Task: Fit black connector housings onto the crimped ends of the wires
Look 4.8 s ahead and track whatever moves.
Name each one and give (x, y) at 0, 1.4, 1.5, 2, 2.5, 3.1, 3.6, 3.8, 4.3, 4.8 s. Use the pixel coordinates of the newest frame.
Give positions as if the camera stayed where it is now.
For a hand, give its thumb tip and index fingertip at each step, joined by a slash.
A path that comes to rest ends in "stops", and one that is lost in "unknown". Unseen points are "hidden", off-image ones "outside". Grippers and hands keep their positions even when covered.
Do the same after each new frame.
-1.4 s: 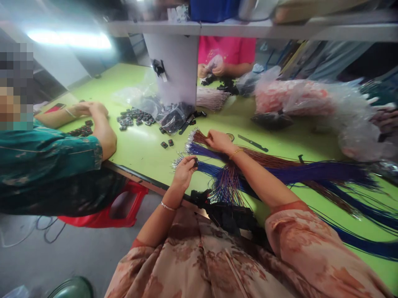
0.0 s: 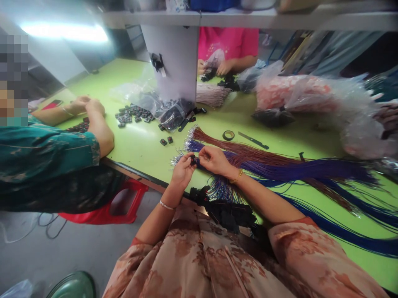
black connector housing: (164, 142) hidden hidden (162, 152) (186, 158) (187, 161) stops
blue wire with crimped end: hidden hidden hidden (190, 156) (192, 159) (193, 162) (193, 164) (192, 164) hidden hidden
left hand: (192, 158)/(192, 154) (172, 146)/(174, 141) (167, 144)/(169, 141) (172, 151)/(169, 145) (185, 157)/(184, 152) (187, 159)/(185, 155) stops
right hand: (201, 158)/(201, 159) (197, 160)/(197, 162) (198, 160)/(198, 162) (193, 158)/(193, 159) (195, 162)/(196, 163) (195, 164)/(197, 165) (193, 165)/(195, 167) (193, 166)/(193, 168) (205, 146)/(205, 147) (198, 142)/(197, 144)

